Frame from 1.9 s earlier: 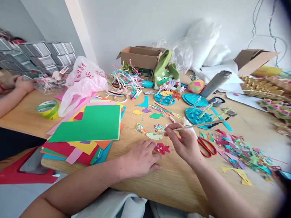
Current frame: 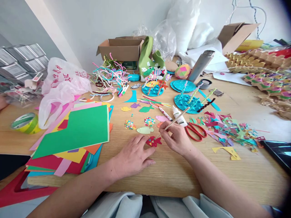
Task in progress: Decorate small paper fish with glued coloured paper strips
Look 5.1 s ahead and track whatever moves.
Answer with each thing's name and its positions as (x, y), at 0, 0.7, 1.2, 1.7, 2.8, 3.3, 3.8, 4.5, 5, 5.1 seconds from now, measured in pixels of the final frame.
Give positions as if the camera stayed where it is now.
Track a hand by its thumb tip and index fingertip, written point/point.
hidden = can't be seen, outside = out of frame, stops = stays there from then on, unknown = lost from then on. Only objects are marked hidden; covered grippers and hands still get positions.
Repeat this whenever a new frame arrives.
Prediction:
left hand: (155, 163)/(154, 149) (154, 162)/(155, 149) (154, 163)/(154, 149) (154, 162)/(154, 150) (152, 147)/(154, 142) (155, 148)/(155, 142) stops

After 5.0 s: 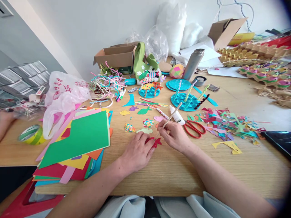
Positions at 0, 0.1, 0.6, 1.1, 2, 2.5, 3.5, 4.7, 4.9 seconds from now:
thin wooden stick: (171, 117) (170, 117) (171, 116) (169, 117) (172, 117) (173, 117) (170, 119) (177, 112) (178, 107)
right hand: (160, 128)/(160, 133) (160, 129)/(160, 133) (161, 128)/(160, 132) (159, 129)/(160, 133) (160, 128)/(160, 133) (160, 129)/(160, 134) (158, 130)/(158, 135) (162, 125)/(164, 131) (164, 121)/(165, 130)

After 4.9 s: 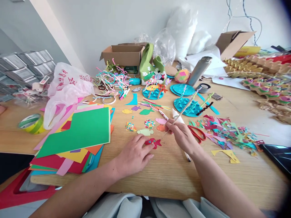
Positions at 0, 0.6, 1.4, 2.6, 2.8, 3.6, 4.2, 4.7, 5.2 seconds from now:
thin wooden stick: (183, 111) (172, 119) (167, 145) (174, 140) (174, 143) (193, 140) (189, 151) (184, 151) (185, 152)
red paper fish: (153, 143) (153, 144) (153, 144) (153, 136) (153, 137) (148, 129) stops
left hand: (153, 155)/(156, 147) (144, 142)/(146, 141) (142, 127)/(147, 124) (153, 132)/(154, 135) (153, 133)/(155, 137) (146, 127)/(149, 125) (145, 128)/(146, 118) (146, 128)/(148, 122) (147, 129)/(149, 124)
right hand: (168, 123)/(167, 132) (168, 124)/(161, 128) (162, 138)/(157, 140) (160, 133)/(159, 133) (157, 135)/(157, 138) (164, 135)/(158, 134) (158, 138)/(154, 137) (157, 138)/(151, 137) (157, 139)/(152, 138)

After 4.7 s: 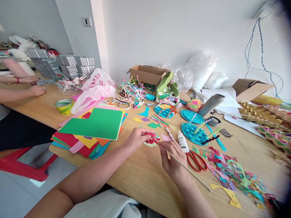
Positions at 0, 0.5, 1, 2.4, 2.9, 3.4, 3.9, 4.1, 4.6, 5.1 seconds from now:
thin wooden stick: (183, 165) (183, 166) (190, 166) (186, 164) (186, 162) (190, 159) (189, 158) (190, 159) (194, 160) (188, 157)

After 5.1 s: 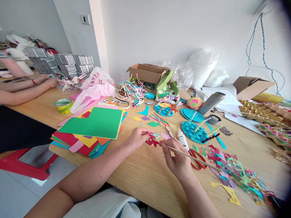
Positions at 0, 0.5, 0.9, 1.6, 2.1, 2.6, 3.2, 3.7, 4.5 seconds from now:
thin wooden stick: (188, 156) (191, 138) (165, 132) (166, 132) (163, 134) stops
red paper fish: (152, 140) (153, 142) (153, 147) stops
left hand: (151, 137)/(156, 134) (151, 139)/(156, 133) (151, 144)/(160, 136) (157, 146)/(162, 135) (156, 148)/(162, 138) stops
right hand: (163, 146)/(159, 145) (180, 137)/(172, 139) (159, 143)/(161, 150) (158, 144)/(161, 150) (157, 148)/(158, 151) stops

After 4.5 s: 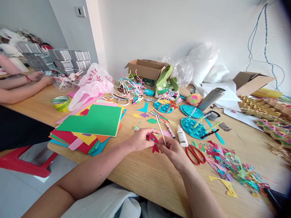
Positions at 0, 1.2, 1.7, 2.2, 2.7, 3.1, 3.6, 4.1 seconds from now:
thin wooden stick: (161, 131) (161, 132) (161, 131) (161, 130) (162, 130) (162, 128) (162, 130) (181, 122)
right hand: (156, 145)/(159, 149) (155, 146)/(159, 150) (156, 145)/(159, 149) (155, 144)/(158, 148) (156, 144)/(159, 148) (158, 142)/(159, 146) (157, 144)/(159, 147) (174, 131)/(168, 137)

